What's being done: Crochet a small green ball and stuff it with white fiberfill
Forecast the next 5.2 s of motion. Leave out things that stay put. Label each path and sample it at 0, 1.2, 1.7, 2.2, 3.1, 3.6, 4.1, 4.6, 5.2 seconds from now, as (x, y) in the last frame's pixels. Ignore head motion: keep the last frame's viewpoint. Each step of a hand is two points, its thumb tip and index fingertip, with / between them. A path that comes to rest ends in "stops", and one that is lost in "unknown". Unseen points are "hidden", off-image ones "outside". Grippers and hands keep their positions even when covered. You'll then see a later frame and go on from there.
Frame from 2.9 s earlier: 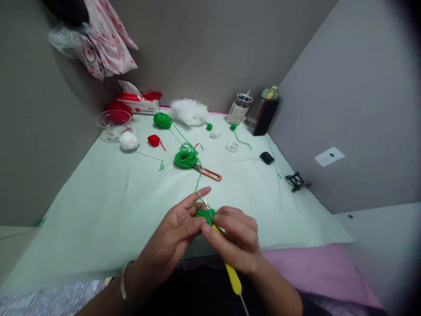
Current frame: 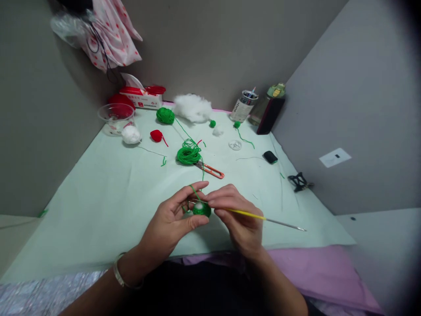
yellow-handled crochet hook: (249, 214) (247, 202) (231, 260) (259, 225) (246, 204) (247, 194) (246, 200) (241, 206) (239, 211)
left hand: (211, 216)/(206, 183) (210, 215)/(209, 188) (207, 208)/(201, 183) (207, 212)/(204, 180) (212, 223)/(207, 187) (205, 218)/(209, 190) (202, 216)/(208, 191) (199, 211)/(208, 192) (198, 214)/(208, 191)
right hand: (213, 209)/(207, 205) (220, 208)/(210, 212) (206, 219)/(195, 219) (225, 216)/(218, 211) (222, 204)/(215, 204) (226, 201)/(218, 203) (222, 204)/(212, 206) (214, 205)/(206, 206) (210, 212)/(200, 215)

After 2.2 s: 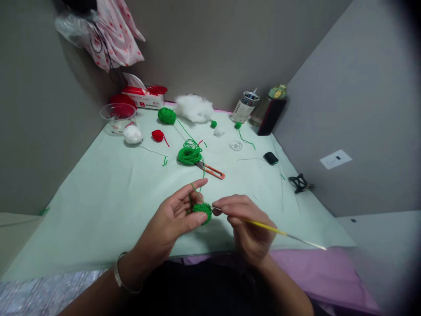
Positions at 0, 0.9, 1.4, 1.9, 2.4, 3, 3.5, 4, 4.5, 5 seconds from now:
yellow-handled crochet hook: (261, 226) (248, 205) (249, 195) (248, 201) (242, 207) (241, 211) (250, 245) (250, 226) (248, 221) (257, 248)
left hand: (209, 213)/(205, 180) (214, 223)/(209, 187) (207, 218)/(211, 190) (203, 216)/(210, 191) (200, 211)/(210, 192) (200, 214)/(210, 191) (200, 206)/(200, 180) (198, 214)/(199, 179) (196, 216)/(201, 185) (204, 217)/(199, 187)
right hand: (227, 217)/(220, 211) (223, 205)/(217, 204) (228, 202)/(220, 203) (224, 205)/(214, 206) (216, 206)/(208, 206) (212, 212)/(202, 215) (215, 219)/(210, 214) (217, 219)/(207, 218) (217, 220)/(207, 220) (222, 228)/(211, 222)

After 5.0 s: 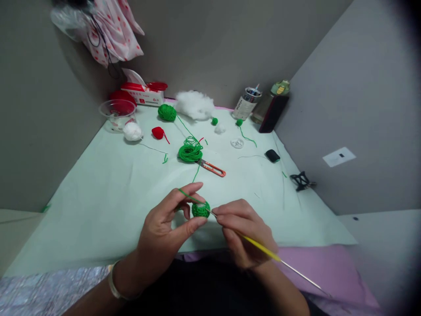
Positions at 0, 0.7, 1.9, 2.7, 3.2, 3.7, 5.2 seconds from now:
yellow-handled crochet hook: (260, 247) (232, 257) (255, 197) (247, 194) (252, 193) (228, 252) (249, 192)
left hand: (205, 215)/(201, 184) (204, 205)/(210, 186) (196, 203)/(209, 193) (208, 216)/(207, 187) (207, 216)/(209, 192) (211, 206)/(211, 185) (198, 196)/(213, 191)
right hand: (224, 226)/(212, 220) (210, 221)/(199, 221) (236, 201)/(229, 201) (227, 197)/(217, 199) (232, 201)/(221, 205) (208, 216)/(198, 216) (235, 193)/(227, 198)

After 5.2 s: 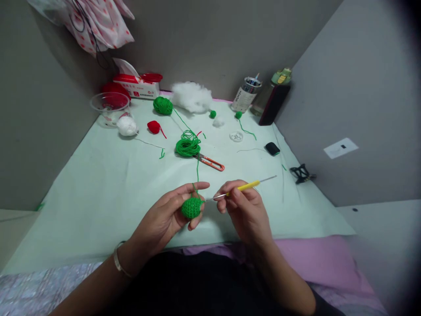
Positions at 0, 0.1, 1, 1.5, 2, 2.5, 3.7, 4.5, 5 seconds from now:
small green crocheted ball: (192, 207) (198, 208) (199, 205) (197, 205) (205, 207) (195, 205) (200, 206) (204, 207) (194, 206)
yellow-handled crochet hook: (247, 186) (246, 186) (251, 188) (252, 201) (232, 249) (256, 205) (248, 194) (252, 202) (255, 208)
left hand: (194, 190)/(210, 186) (198, 192)/(209, 185) (207, 212)/(204, 184) (207, 209)/(206, 186) (208, 203)/(209, 181) (201, 201)/(204, 176) (208, 213)/(207, 185) (205, 200)/(208, 182) (200, 206)/(203, 178)
right hand: (233, 187)/(224, 192) (233, 189)/(225, 193) (232, 194)/(220, 196) (225, 205)/(211, 207) (207, 220)/(205, 211) (230, 202)/(224, 201) (226, 197)/(218, 198) unknown

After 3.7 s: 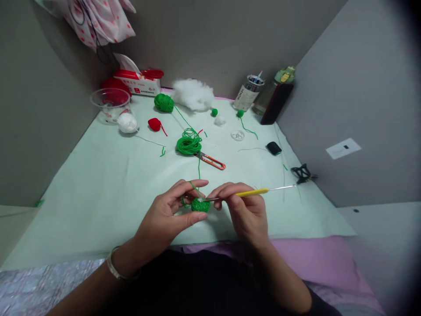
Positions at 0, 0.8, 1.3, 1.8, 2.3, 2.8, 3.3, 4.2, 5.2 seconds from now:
small green crocheted ball: (201, 205) (205, 206) (195, 204) (197, 208) (192, 207) (194, 209) (207, 208) (202, 206) (200, 205)
yellow-handled crochet hook: (251, 193) (255, 201) (258, 207) (244, 186) (244, 189) (249, 191) (253, 207) (246, 202) (253, 188)
left hand: (209, 212)/(208, 183) (207, 199)/(209, 181) (202, 205)/(204, 177) (198, 197)/(207, 183) (196, 190)/(210, 187) (200, 190)/(213, 188) (210, 214)/(210, 180) (211, 212)/(204, 167) (212, 211)/(200, 170)

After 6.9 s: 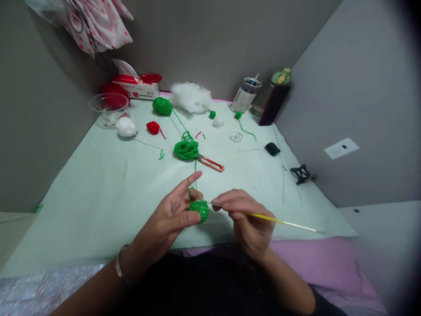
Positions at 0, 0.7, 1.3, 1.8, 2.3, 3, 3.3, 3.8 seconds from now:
yellow-handled crochet hook: (263, 218) (247, 190) (246, 205) (246, 191) (249, 207) (255, 221) (258, 227) (254, 197)
left hand: (205, 212)/(203, 173) (194, 199)/(206, 181) (204, 217)/(207, 185) (206, 220)/(205, 187) (208, 216)/(204, 184) (206, 208)/(208, 183) (202, 212)/(203, 179) (195, 201)/(206, 185)
right hand: (228, 212)/(222, 209) (231, 192)/(224, 196) (222, 205)/(213, 202) (227, 196)/(218, 199) (224, 209)/(210, 211) unknown

